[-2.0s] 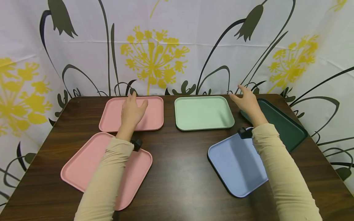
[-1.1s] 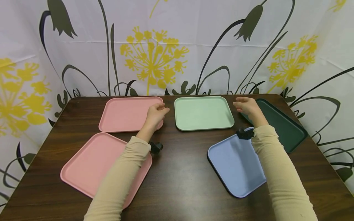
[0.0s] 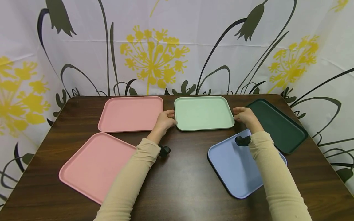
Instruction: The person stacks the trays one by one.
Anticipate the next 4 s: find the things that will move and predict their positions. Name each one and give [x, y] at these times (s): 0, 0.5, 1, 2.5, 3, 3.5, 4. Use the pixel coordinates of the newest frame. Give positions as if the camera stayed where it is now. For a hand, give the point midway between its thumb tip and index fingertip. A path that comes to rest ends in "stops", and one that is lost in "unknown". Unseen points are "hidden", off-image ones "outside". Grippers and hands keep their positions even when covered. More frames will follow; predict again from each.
light green tray: [204, 113] [203, 114] [203, 114] [200, 120] stops
left hand: [169, 117] [170, 118] [169, 118] [165, 123] [163, 125] stops
right hand: [225, 114] [223, 115] [222, 116] [220, 121] stops

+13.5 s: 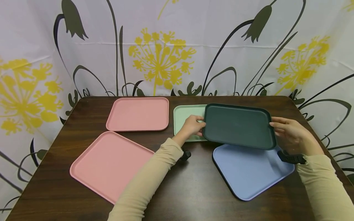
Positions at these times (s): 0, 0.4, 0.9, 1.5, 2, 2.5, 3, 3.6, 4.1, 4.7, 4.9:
dark green tray: [239, 126] [234, 121] [226, 116] [217, 116] [212, 118] [206, 120] [205, 121] stops
left hand: [198, 121] [194, 116] [187, 113] [179, 114] [175, 117] [170, 120] stops
right hand: [260, 122] [257, 118] [249, 115] [240, 117] [234, 118] [229, 120] [226, 121] stops

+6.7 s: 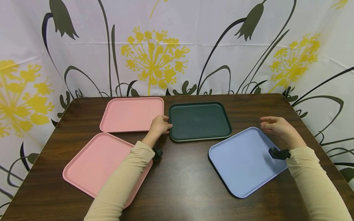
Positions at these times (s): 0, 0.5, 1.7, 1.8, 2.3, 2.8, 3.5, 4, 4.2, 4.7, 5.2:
blue tray: [248, 161] [248, 161] [249, 161] [250, 160] [251, 160] [250, 160] [249, 157] [246, 153] [245, 151] [239, 143] [231, 136]
left hand: [164, 122] [164, 122] [164, 122] [163, 122] [160, 116] [170, 115] [190, 129] [200, 141] [201, 141] [198, 132] [191, 124]
right hand: [252, 123] [254, 127] [253, 131] [253, 131] [254, 129] [254, 130] [254, 128] [254, 127] [255, 126] [250, 124] [246, 121]

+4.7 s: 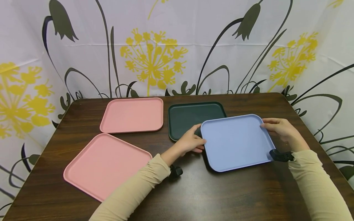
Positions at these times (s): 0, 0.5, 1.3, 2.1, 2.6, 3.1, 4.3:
blue tray: [237, 142] [230, 135] [214, 123] [203, 118] [201, 119] stops
left hand: [197, 132] [190, 124] [174, 116] [165, 112] [163, 117] stops
right hand: [249, 123] [245, 120] [235, 113] [226, 113] [223, 114] [221, 115] [219, 116]

